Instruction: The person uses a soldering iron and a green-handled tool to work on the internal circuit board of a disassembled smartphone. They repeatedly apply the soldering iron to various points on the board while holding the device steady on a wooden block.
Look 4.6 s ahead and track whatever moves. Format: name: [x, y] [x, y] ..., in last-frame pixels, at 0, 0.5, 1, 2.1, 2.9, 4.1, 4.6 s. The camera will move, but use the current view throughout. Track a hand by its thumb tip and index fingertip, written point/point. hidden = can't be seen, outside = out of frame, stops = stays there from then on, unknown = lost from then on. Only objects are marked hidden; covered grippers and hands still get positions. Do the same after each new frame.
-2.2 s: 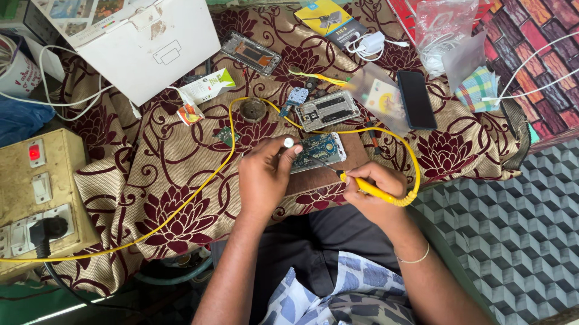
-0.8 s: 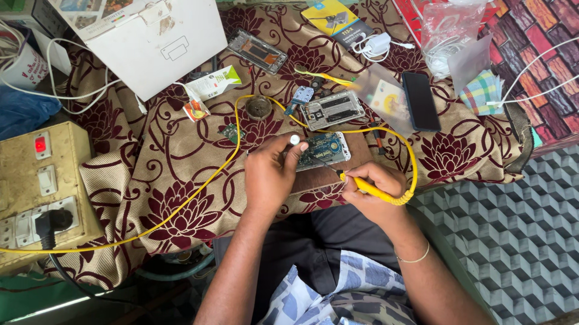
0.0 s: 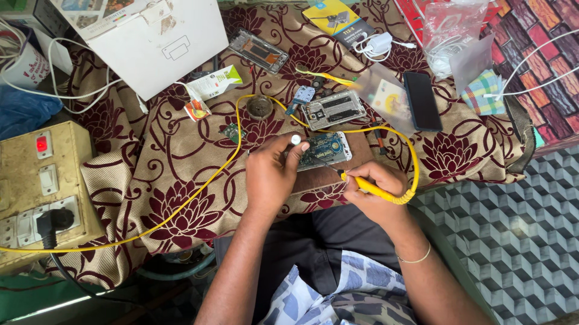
yellow soldering iron: [362, 183] [363, 185] [358, 191] [354, 190] [339, 203] [361, 192] [360, 190]
green-handled tool with white cap: [294, 143] [294, 143] [295, 141] [290, 142] [276, 144] [297, 141] [298, 142]
right hand: [348, 179]/[354, 175] [350, 180]/[356, 176] [345, 184]/[352, 180] [338, 192]/[350, 185] [332, 200]/[337, 200] [350, 182]/[356, 179] [349, 181]/[355, 178]

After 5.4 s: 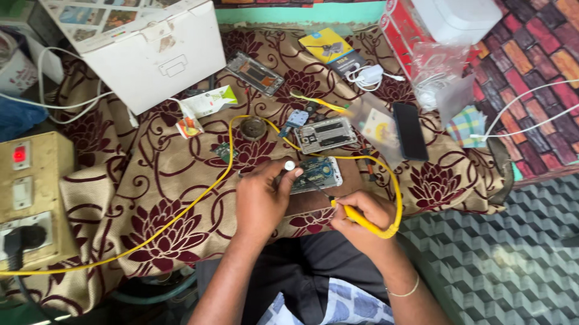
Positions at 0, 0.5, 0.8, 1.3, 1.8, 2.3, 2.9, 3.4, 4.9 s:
yellow soldering iron: [349, 212] [346, 213] [348, 218] [346, 219] [346, 219] [346, 218] [344, 220] [345, 221] [338, 231]
right hand: [334, 209]/[342, 203] [335, 209]/[343, 204] [337, 209]/[344, 207] [335, 210]/[342, 208] [336, 209]/[342, 207] [335, 209]/[342, 207] [334, 210]/[340, 208] [333, 211]/[339, 209] [329, 220]/[335, 217]

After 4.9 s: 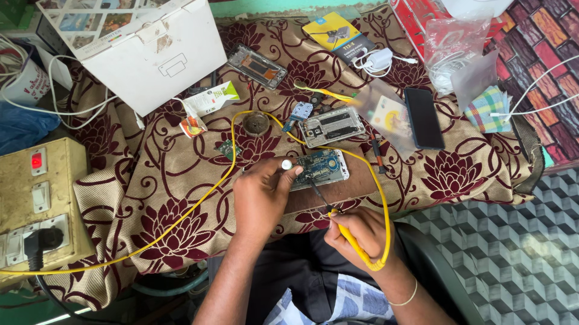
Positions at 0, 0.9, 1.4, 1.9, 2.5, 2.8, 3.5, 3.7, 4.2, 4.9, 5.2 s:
yellow soldering iron: [343, 230] [357, 217] [348, 220] [342, 225] [339, 226] stops
right hand: [334, 218]/[339, 216] [345, 208]/[352, 205] [337, 211]/[344, 208] [332, 216]/[337, 213] [329, 216]/[334, 213] stops

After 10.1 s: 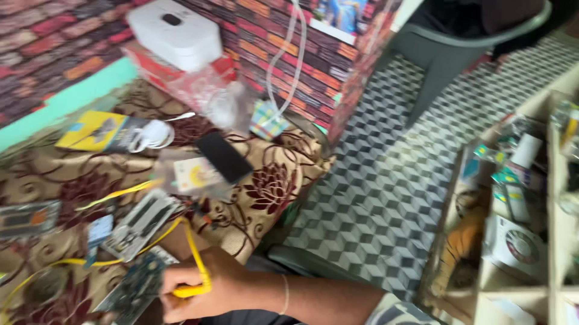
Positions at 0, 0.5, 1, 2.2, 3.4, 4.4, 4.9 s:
yellow soldering iron: [181, 292] [172, 263] [163, 235] [128, 214] [121, 218] [111, 234] [109, 237]

